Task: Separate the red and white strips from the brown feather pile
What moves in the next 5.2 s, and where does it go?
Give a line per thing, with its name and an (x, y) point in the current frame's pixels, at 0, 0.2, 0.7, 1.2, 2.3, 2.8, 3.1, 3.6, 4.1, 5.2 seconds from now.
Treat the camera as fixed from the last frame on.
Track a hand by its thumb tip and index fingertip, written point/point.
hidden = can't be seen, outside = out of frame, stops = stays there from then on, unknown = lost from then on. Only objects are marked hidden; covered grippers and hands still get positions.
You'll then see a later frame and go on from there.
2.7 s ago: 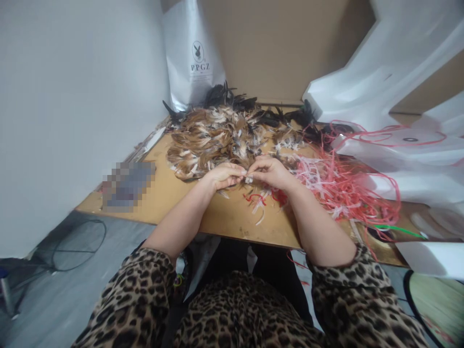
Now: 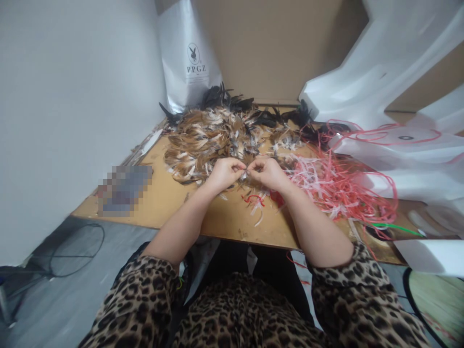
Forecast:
right hand: (250, 172)/(248, 174) (250, 172)/(248, 174) (247, 169)/(247, 171) (249, 167)/(247, 162) (251, 167)/(248, 168) (249, 166)/(246, 166) (255, 160)/(251, 157) (250, 168)/(248, 169) (253, 166)/(251, 167) (253, 165)/(251, 165)

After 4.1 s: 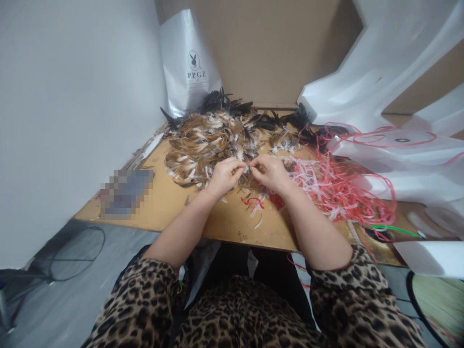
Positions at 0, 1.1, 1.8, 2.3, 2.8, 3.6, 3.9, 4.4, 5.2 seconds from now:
small bunch of brown and white feathers: (245, 175) (246, 172) (248, 171) stops
right hand: (252, 169)/(250, 170) (252, 167)/(250, 168) (254, 166)/(250, 163) (252, 166)/(251, 169) (256, 163)/(254, 165) (256, 163)/(254, 164) (253, 162)/(252, 160) (248, 160)/(249, 162) (251, 165)/(253, 164)

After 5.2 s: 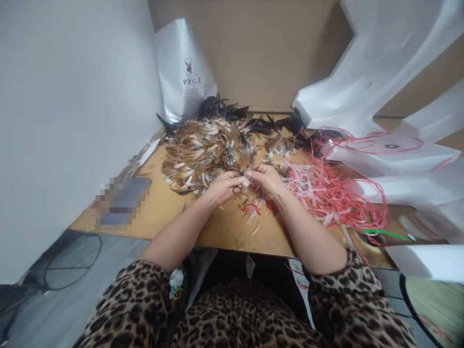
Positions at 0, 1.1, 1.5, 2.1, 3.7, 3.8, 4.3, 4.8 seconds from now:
small bunch of brown and white feathers: (244, 177) (243, 175) (241, 172) (243, 172) (236, 162) (235, 160) (235, 165) (237, 168)
left hand: (245, 179)/(243, 180) (242, 178)/(238, 177) (242, 175)/(237, 175) (243, 175)/(240, 174) (235, 166)/(234, 170) (234, 166)/(233, 169) (234, 168)/(233, 170) (238, 172)/(236, 173)
right hand: (246, 174)/(248, 172) (244, 175)/(249, 178) (243, 175)/(246, 178) (245, 173)/(249, 178) (283, 147)/(287, 146) (288, 141)/(293, 136) (243, 180)/(242, 182) (237, 184)/(239, 185)

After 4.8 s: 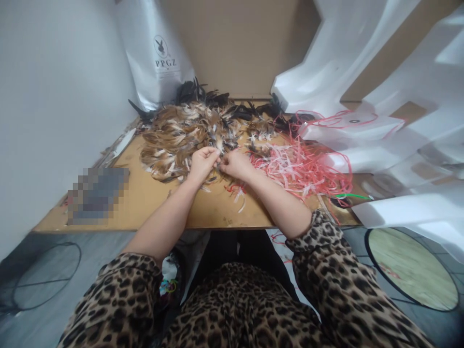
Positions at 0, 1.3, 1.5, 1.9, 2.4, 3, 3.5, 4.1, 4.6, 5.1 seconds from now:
small bunch of brown and white feathers: (220, 148) (228, 151) (229, 151) (228, 150) (222, 146) (225, 147) (226, 148) (223, 148) (217, 145) (218, 144)
left hand: (221, 151)/(220, 154) (222, 158)/(228, 151) (224, 156)/(228, 150) (227, 157)/(227, 157) (223, 152)/(224, 153) (226, 155)/(227, 154) (226, 156)/(225, 157) (225, 157)/(226, 157) (216, 150)/(217, 151) (217, 150)/(217, 151)
right hand: (221, 165)/(224, 167) (234, 157)/(232, 154) (235, 151)/(233, 149) (231, 150)/(231, 147) (225, 147)/(227, 149) (228, 148)/(235, 153) (226, 151)/(232, 155) (225, 152)/(226, 154) (227, 167)/(231, 167) (230, 155)/(230, 157)

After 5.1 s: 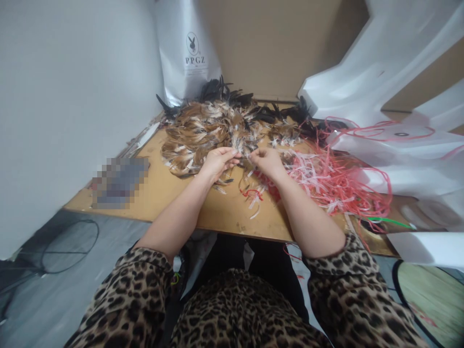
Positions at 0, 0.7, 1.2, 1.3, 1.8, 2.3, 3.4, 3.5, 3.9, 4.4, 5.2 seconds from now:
left hand: (238, 152)/(237, 153) (241, 156)/(242, 154) (243, 157)/(244, 156) (245, 157)/(245, 158) (240, 154)/(239, 155) (238, 153)/(237, 154) (241, 154)/(240, 156) (241, 153)/(240, 156) (246, 158)/(245, 160) (238, 151)/(237, 154) (240, 155)/(239, 155)
right hand: (250, 158)/(250, 160) (248, 148)/(246, 151) (246, 151)/(251, 154) (246, 151)/(251, 154) (248, 157)/(248, 158) (249, 161)/(248, 163) (248, 151)/(248, 151) (248, 150)/(248, 152) (244, 153)/(247, 156) (247, 173)/(242, 171) (255, 149)/(255, 150)

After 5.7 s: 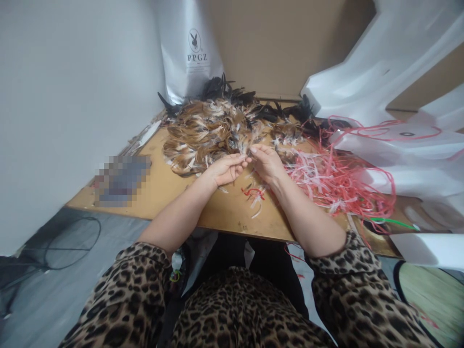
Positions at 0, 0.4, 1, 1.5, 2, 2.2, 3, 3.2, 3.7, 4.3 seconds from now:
small bunch of brown and white feathers: (244, 149) (242, 145) (242, 147) (244, 147) (242, 143) (234, 139) (236, 140) (241, 143) (245, 148) (246, 144)
left hand: (244, 159)/(246, 157) (247, 154)/(244, 155) (244, 157)/(244, 156) (248, 158)/(248, 158) (244, 154)/(241, 156) (237, 146)/(235, 149) (238, 148)/(236, 150) (242, 152)/(241, 153) (247, 157)/(247, 158) (248, 157)/(246, 159)
right hand: (251, 149)/(251, 150) (251, 147)/(250, 153) (250, 153)/(249, 152) (248, 152)/(250, 155) (274, 135)/(276, 141) (262, 153)/(264, 152) (251, 172)/(252, 172) (257, 152)/(258, 154) (249, 150)/(251, 154) (248, 149)/(250, 153)

